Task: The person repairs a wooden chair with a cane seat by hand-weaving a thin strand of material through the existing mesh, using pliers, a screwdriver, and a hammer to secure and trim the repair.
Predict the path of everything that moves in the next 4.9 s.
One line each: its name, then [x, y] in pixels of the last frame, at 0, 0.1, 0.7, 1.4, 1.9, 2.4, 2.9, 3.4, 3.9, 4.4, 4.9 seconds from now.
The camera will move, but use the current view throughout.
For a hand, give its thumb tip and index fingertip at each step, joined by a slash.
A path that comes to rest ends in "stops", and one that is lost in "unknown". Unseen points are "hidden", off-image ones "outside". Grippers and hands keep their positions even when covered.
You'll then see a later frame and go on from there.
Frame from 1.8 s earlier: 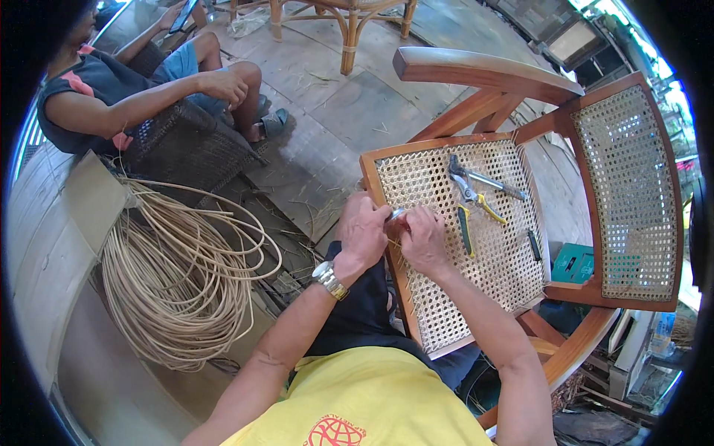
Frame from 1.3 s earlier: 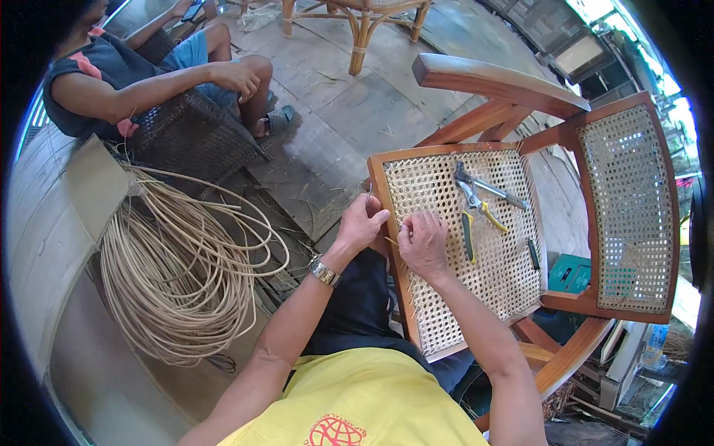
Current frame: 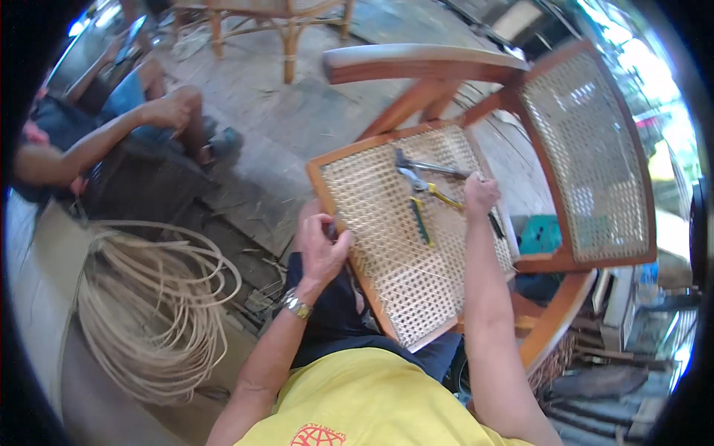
black and yellow screwdriver: [494, 223] [494, 223] [518, 212] [399, 169] [363, 187] [347, 198] [365, 201] [351, 221] [355, 223] [378, 176] [375, 190]
left hand: [344, 233]/[327, 221] [339, 232]/[323, 222] [314, 239]/[307, 216] [351, 236]/[321, 215] [351, 236]/[322, 214] [351, 236]/[323, 215] [351, 237]/[323, 215] [350, 236]/[322, 214] [352, 234]/[325, 213] [352, 232]/[340, 220] [349, 232]/[342, 222]
right hand: [472, 178]/[484, 182] [478, 187]/[491, 194] [520, 212]/[523, 211] [411, 154]/[417, 151] [363, 181]/[377, 178] [348, 205]/[360, 188] [370, 208]/[382, 195] [358, 228]/[362, 209] [353, 219]/[360, 203] [381, 161]/[390, 163] [374, 173]/[379, 181]

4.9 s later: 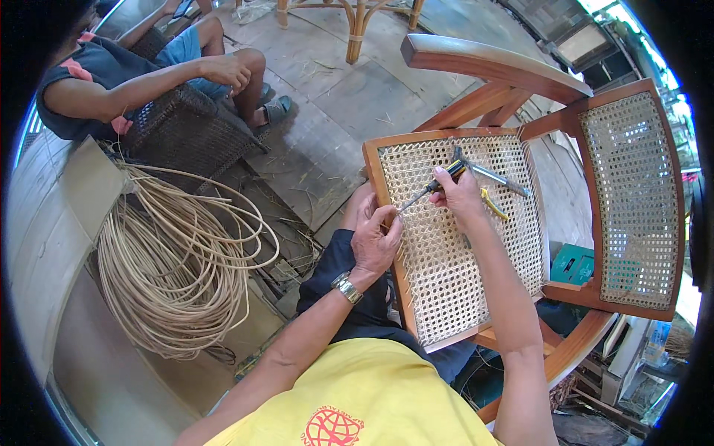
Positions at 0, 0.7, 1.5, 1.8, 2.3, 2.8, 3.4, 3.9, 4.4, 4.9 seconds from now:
black and yellow screwdriver: [436, 184] [438, 179] [441, 179] [434, 183] [409, 209] [483, 242] [454, 221] [433, 227] [428, 217] [426, 217]
left hand: [399, 220]/[394, 209] [399, 219]/[394, 212] [383, 206]/[375, 193] [391, 218]/[375, 191] [396, 215]/[374, 187] [393, 220]/[388, 202] [383, 211]/[386, 205] [392, 213]/[392, 206] [387, 213]/[388, 206] [390, 213]/[392, 210]
right hand: [436, 167]/[439, 177] [442, 165]/[443, 168] [442, 166]/[446, 168] [434, 171]/[439, 172] [397, 211]/[409, 195] [499, 224]/[500, 221] [452, 231]/[459, 227] [429, 234]/[434, 227] [424, 225]/[429, 219] [423, 224]/[428, 217]

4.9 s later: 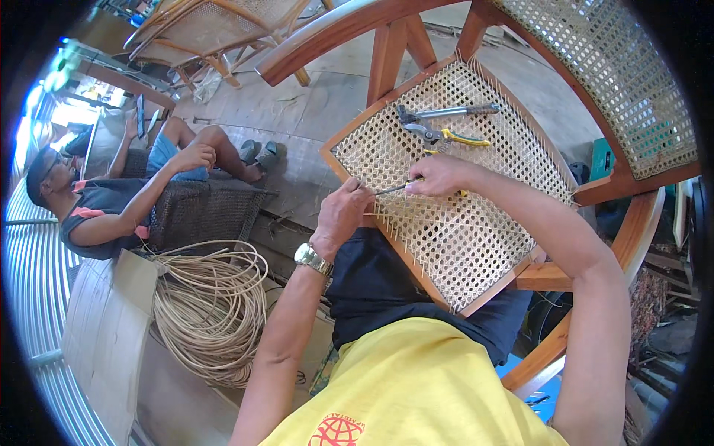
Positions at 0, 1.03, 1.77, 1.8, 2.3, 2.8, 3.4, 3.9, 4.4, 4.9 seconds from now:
black and yellow screwdriver: [409, 185] [419, 180] [419, 178] [418, 178] [408, 157] [374, 172] [385, 182] [419, 176] [419, 202] [415, 197]
small silver knife blade: [358, 186] [359, 196] hidden hidden hidden [319, 163] hidden hidden [359, 190] [364, 184]
left hand: [370, 199]/[371, 195] [359, 212]/[373, 198] [372, 190]/[366, 188] [372, 191]/[366, 188] [370, 190]/[354, 186] [341, 146]/[326, 158] unknown
right hand: [406, 193]/[414, 184] [421, 189]/[429, 178] [421, 184]/[429, 174] [422, 184]/[430, 174] [412, 166]/[418, 155] [375, 189]/[373, 171] [380, 198]/[379, 179] [423, 192]/[420, 179] [420, 211]/[421, 204] [416, 206]/[418, 200]

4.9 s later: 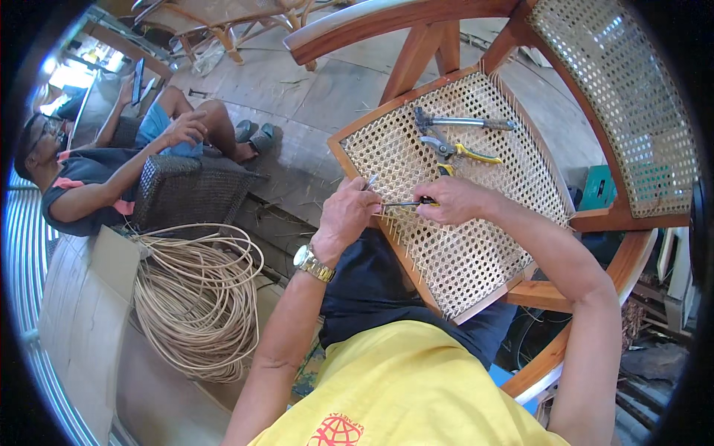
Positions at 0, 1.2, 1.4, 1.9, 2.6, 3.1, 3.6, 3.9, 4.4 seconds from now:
black and yellow screwdriver: [422, 202] [420, 192] [430, 186] [421, 196] [416, 194] [441, 163] [435, 167] [426, 153] [393, 174]
small silver knife blade: [370, 182] [368, 184] hidden hidden hidden hidden hidden hidden [335, 185]
left hand: [379, 207]/[378, 201] [378, 202]/[376, 198] [376, 202]/[374, 198] [377, 205]/[375, 200] [375, 203]/[374, 200] [378, 205]/[376, 206] [377, 205]/[373, 197] [379, 202]/[369, 199] [367, 202]/[356, 195]
right hand: [422, 212]/[422, 205] [418, 201]/[419, 192] [424, 196]/[427, 188] [420, 204]/[420, 198] [415, 204]/[415, 194] [439, 172]/[439, 166] [436, 173]/[432, 169] [424, 165]/[423, 150] [387, 185]/[395, 172]

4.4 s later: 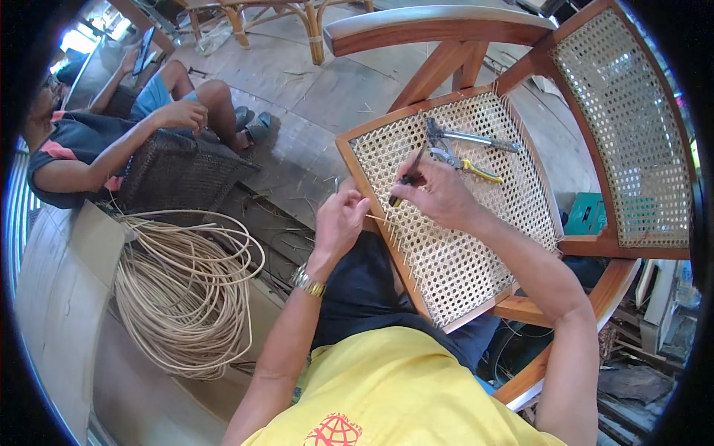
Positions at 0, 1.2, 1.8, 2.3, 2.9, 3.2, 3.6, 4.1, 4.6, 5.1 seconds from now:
black and yellow screwdriver: [405, 182] [431, 187] stops
small silver knife blade: [337, 185] [354, 206] [384, 210] [365, 170] [406, 208] [403, 216] [400, 221] [398, 220] [394, 217] [429, 159]
left hand: [368, 206]/[357, 197] [381, 221]/[377, 219] [390, 234]/[387, 227] [373, 187]/[388, 156] [377, 216]/[374, 208] [385, 232]/[382, 224] [381, 232]/[374, 222] [380, 236]/[375, 228] [381, 235]/[377, 228] [384, 207]/[377, 208]
right hand: [396, 192]/[404, 179] [436, 197]/[438, 183] [385, 241]/[387, 230] [374, 197]/[363, 192] [414, 215]/[419, 210] [411, 224]/[416, 214] [413, 228]/[413, 222] [406, 225]/[413, 218] [401, 226]/[406, 219] [410, 170]/[416, 191]

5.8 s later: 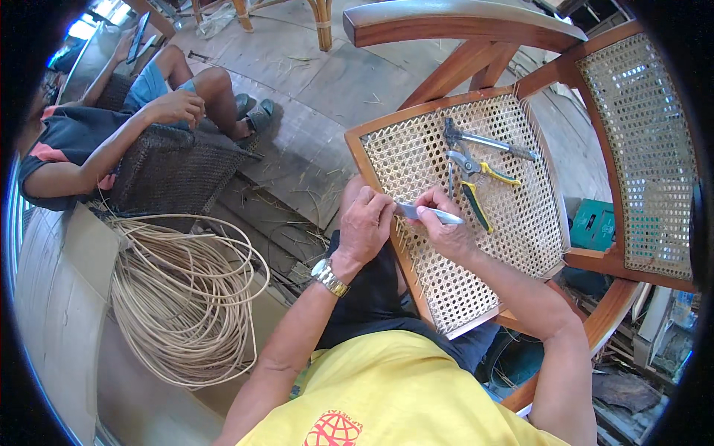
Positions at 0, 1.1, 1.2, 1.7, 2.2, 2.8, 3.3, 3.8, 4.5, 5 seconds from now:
black and yellow screwdriver: [451, 194] [451, 194] [451, 194] [451, 194] [447, 189] [439, 205] [436, 216] [440, 208] [433, 213] [431, 219]
small silver knife blade: [428, 213] [424, 220] [425, 218] [435, 183] [346, 212] [374, 215] [373, 214] [378, 214] [387, 226] [386, 224]
left hand: [392, 206]/[389, 201] [390, 214]/[390, 213] [394, 221]/[395, 220] [348, 225]/[331, 205] [359, 201]/[376, 202] [388, 224]/[383, 203] [392, 220]/[381, 201] [393, 223]/[384, 208] stops
right hand: [420, 209]/[418, 206] [411, 213]/[408, 211] [411, 212]/[406, 209] [410, 187]/[410, 183] [413, 229]/[424, 207] [443, 213]/[439, 202] [439, 220]/[440, 217] [442, 211]/[446, 212] [435, 215]/[441, 214] [433, 222]/[437, 221]

